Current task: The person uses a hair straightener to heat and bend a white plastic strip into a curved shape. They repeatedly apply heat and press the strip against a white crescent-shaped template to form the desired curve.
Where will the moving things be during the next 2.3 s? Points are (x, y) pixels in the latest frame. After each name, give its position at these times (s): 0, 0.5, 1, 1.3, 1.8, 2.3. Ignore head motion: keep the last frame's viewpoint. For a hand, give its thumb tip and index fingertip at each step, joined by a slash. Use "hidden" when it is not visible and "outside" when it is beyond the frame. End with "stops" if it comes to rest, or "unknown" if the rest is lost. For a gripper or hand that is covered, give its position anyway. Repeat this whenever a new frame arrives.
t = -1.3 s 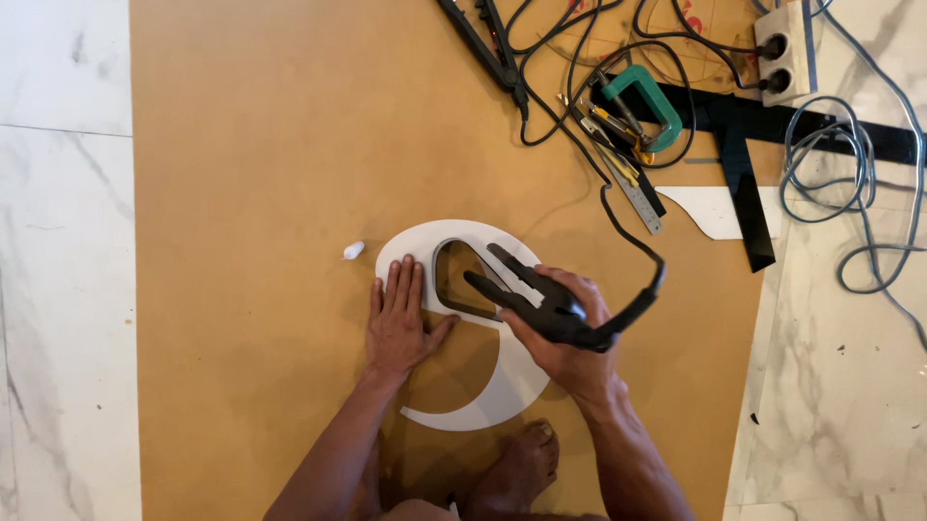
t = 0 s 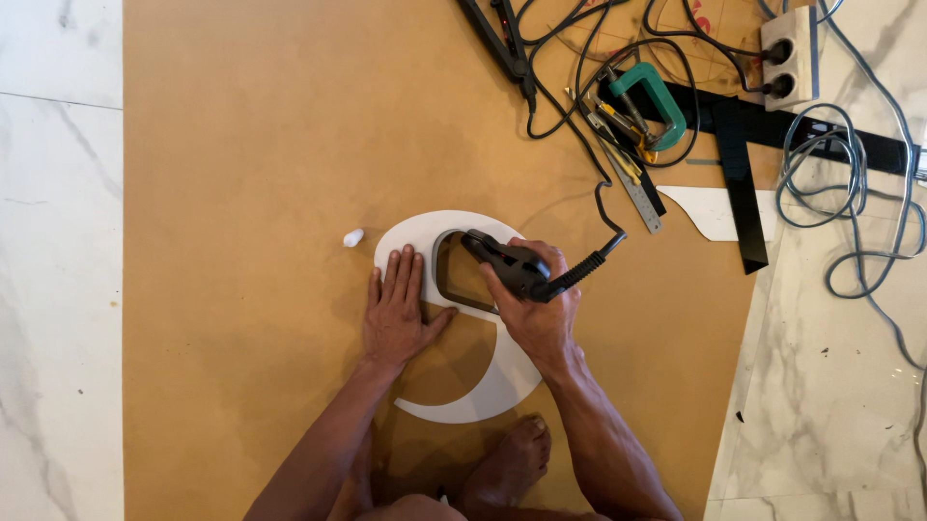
left hand: (455, 306)/(422, 254) (449, 309)/(421, 247) (453, 228)/(458, 229) (451, 226)/(458, 229) (449, 229)/(456, 204) (450, 227)/(448, 205)

